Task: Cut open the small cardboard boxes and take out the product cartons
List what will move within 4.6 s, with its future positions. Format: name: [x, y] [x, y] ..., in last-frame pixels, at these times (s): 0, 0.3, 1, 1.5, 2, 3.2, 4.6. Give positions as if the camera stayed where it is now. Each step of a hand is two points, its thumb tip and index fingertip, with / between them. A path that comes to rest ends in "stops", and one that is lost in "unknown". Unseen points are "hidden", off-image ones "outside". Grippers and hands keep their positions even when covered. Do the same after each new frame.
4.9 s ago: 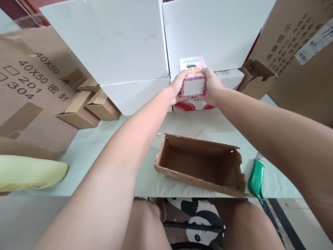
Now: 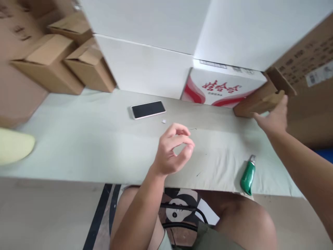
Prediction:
small taped brown cardboard box: [92, 66] [92, 66] [93, 70] [97, 114] [207, 153] [210, 156] [219, 164]
green utility knife: [248, 176] [248, 176] [248, 176] [248, 176] [248, 176] [264, 181] [298, 192]
left hand: [190, 144]/[193, 150] [153, 146]/[159, 155] [112, 127]/[119, 128] [47, 138]/[35, 134] [181, 143]/[175, 136] [189, 150]/[186, 141] [204, 162]/[195, 145]
right hand: [246, 113]/[282, 95] [217, 113]/[224, 92] [75, 72]/[94, 70] [121, 137]/[105, 119] [236, 169]/[235, 155] [271, 171]/[263, 160] [279, 191]/[314, 189]

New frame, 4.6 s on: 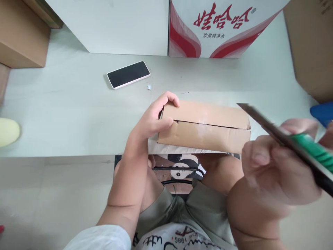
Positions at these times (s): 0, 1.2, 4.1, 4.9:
small taped brown cardboard box: [204, 126] [206, 126] [226, 131] [229, 126]
green utility knife: [297, 144] [270, 159] hidden [292, 148]
left hand: [180, 124]/[176, 108] [179, 120]/[178, 110] [203, 116]/[207, 114] [212, 111]/[220, 116]
right hand: [267, 146]/[323, 138] [236, 150]/[242, 147] unknown

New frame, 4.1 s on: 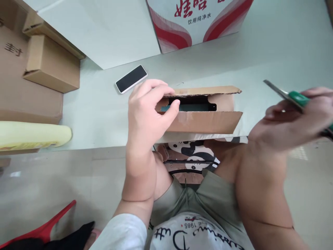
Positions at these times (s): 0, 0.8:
small taped brown cardboard box: [198, 111] [203, 106]
left hand: [173, 100]/[177, 98] [184, 95]/[190, 97]

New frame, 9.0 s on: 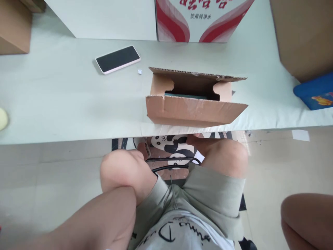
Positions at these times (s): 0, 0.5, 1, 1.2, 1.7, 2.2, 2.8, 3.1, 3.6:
small taped brown cardboard box: [194, 99] [194, 99] [194, 99] [194, 99] [202, 90] [202, 92] [197, 98] [185, 112] [180, 118]
teal product carton: [187, 96] [187, 96] [187, 96] [187, 96] [187, 96] [187, 96] [187, 96] [187, 96] [185, 113]

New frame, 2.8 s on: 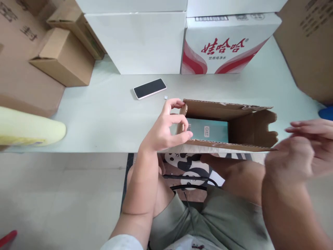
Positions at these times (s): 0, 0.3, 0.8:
small taped brown cardboard box: [228, 126] [221, 139] [217, 143]
left hand: [190, 135]/[181, 136] [192, 156]/[180, 150] [192, 156]/[180, 151]
right hand: [291, 142]/[296, 138] [219, 146]/[211, 135] [213, 147]/[196, 124]

